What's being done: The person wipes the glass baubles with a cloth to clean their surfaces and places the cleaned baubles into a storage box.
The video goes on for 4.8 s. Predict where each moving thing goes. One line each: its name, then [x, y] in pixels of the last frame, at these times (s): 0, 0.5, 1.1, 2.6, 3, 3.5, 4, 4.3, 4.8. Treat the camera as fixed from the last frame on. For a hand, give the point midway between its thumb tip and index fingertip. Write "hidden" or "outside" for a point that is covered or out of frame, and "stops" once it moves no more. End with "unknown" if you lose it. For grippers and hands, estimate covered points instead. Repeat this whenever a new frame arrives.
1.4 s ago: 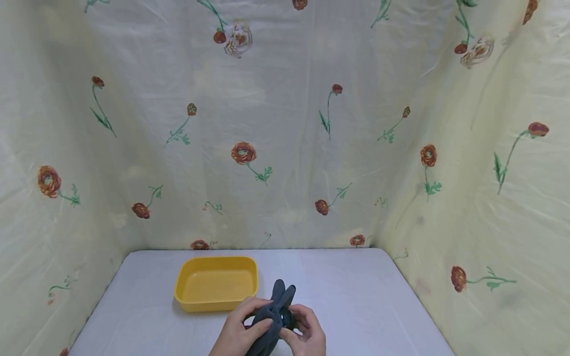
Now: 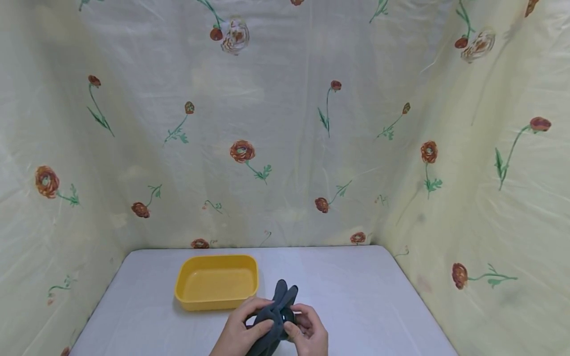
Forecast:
right hand: [298, 302] [298, 303] [294, 304] [290, 304] [289, 306] stops

